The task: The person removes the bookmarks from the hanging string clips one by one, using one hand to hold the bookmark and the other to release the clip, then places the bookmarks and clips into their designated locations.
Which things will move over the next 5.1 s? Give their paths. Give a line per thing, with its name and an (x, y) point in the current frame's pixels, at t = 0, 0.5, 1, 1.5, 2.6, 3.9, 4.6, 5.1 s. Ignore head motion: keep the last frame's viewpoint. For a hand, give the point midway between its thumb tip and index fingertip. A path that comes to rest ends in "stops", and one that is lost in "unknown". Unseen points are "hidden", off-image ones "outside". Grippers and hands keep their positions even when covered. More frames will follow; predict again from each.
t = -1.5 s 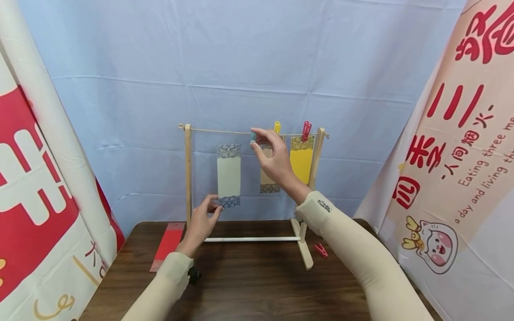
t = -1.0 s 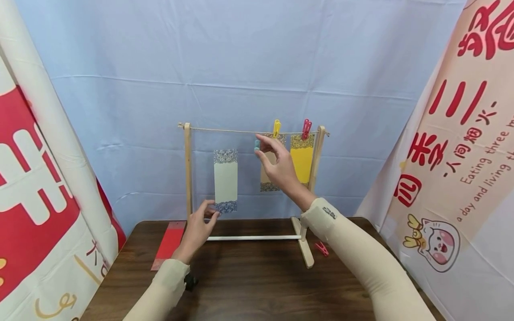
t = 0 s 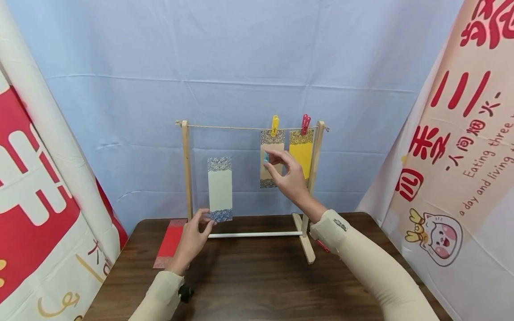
pale green bookmark with blue patterned ends: (220, 189) (218, 192) (213, 196) (209, 201) (191, 213) (169, 223) (163, 227) (163, 232)
light blue clothespin: (267, 158) (276, 166) (282, 172) (288, 179) (304, 192) (319, 206) (326, 215) (329, 221)
left hand: (219, 217) (217, 221) (213, 225) (208, 229) (188, 241) (165, 254) (157, 258) (156, 261)
right hand: (272, 159) (282, 166) (287, 173) (293, 180) (309, 193) (324, 206) (331, 215) (334, 221)

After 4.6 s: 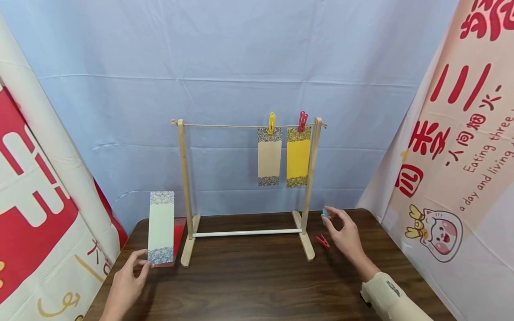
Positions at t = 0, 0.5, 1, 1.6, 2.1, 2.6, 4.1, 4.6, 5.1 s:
pale green bookmark with blue patterned ends: (161, 226) (161, 231) (162, 236) (164, 239) (167, 240) (169, 243) (170, 246) stops
light blue clothespin: (325, 212) (327, 218) (329, 222) (330, 224) (331, 227) (332, 228) (330, 234) stops
left hand: (156, 257) (155, 260) (153, 263) (153, 263) (155, 264) (156, 265) (157, 266) stops
right hand: (330, 213) (334, 218) (335, 221) (336, 223) (337, 225) (337, 227) (337, 232) stops

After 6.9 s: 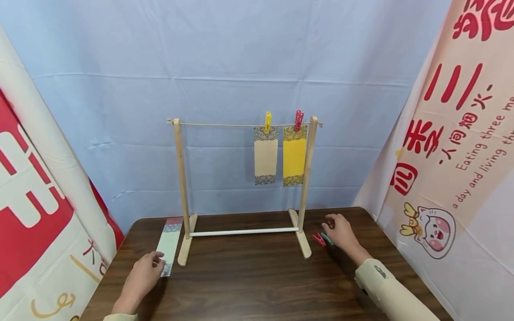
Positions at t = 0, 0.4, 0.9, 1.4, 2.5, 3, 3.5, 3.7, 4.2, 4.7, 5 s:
left hand: (170, 258) (179, 253) (187, 246) (192, 237) (211, 218) (223, 213) (235, 206) (237, 204) (241, 198) (245, 193) (247, 190)
right hand: (330, 221) (326, 214) (324, 207) (320, 200) (307, 187) (300, 180) (296, 173) (295, 170) (290, 166) (288, 160) (287, 154)

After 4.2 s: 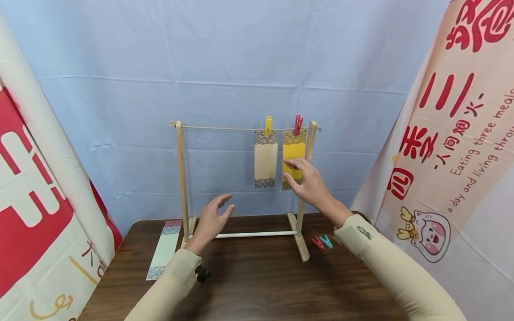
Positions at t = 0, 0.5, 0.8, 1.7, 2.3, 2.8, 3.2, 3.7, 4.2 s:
right hand: (290, 169) (287, 163) (286, 157) (283, 146) (283, 139) (282, 132) (281, 128) (278, 123) (275, 121)

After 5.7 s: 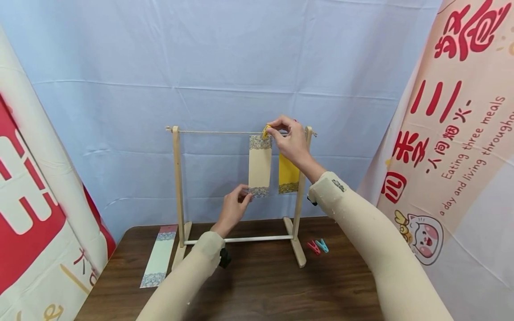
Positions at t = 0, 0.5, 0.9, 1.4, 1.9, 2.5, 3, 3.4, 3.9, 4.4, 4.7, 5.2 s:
beige bookmark with patterned ends: (259, 168) (257, 169) (255, 170) (251, 173) (248, 175) (242, 177) (240, 180) (237, 184) (232, 185) (229, 188) (226, 190) (226, 194)
yellow clothespin: (266, 131) (266, 130) (269, 128) (270, 132) (272, 137) (274, 145) (275, 153) (279, 160) (280, 168) (281, 174) (283, 177) (283, 183)
left hand: (258, 192) (256, 194) (254, 195) (251, 198) (248, 201) (243, 204) (241, 207) (238, 210) (233, 212) (230, 216) (228, 218) (226, 222)
right hand: (273, 128) (274, 127) (276, 126) (277, 132) (279, 137) (280, 144) (280, 152) (283, 159) (284, 168) (286, 175) (287, 179) (286, 185)

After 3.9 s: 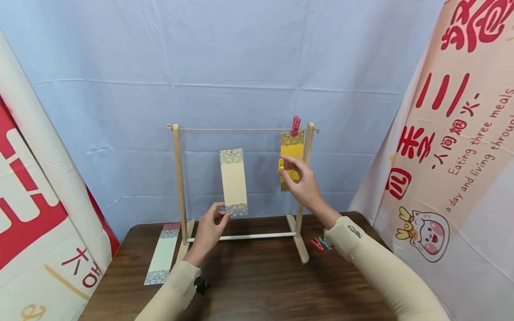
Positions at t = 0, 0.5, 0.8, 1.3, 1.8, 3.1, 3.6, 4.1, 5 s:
beige bookmark with patterned ends: (234, 183) (231, 186) (228, 187) (227, 192) (225, 197) (203, 208) (190, 212) (176, 216) (156, 225)
yellow clothespin: (281, 165) (283, 171) (285, 174) (285, 180) (287, 188) (307, 209) (313, 217) (315, 222) (318, 228)
left hand: (235, 210) (232, 213) (229, 215) (228, 219) (225, 226) (203, 236) (189, 240) (174, 245) (153, 254)
right hand: (286, 165) (288, 172) (289, 176) (288, 182) (291, 191) (312, 210) (316, 218) (320, 222) (323, 230)

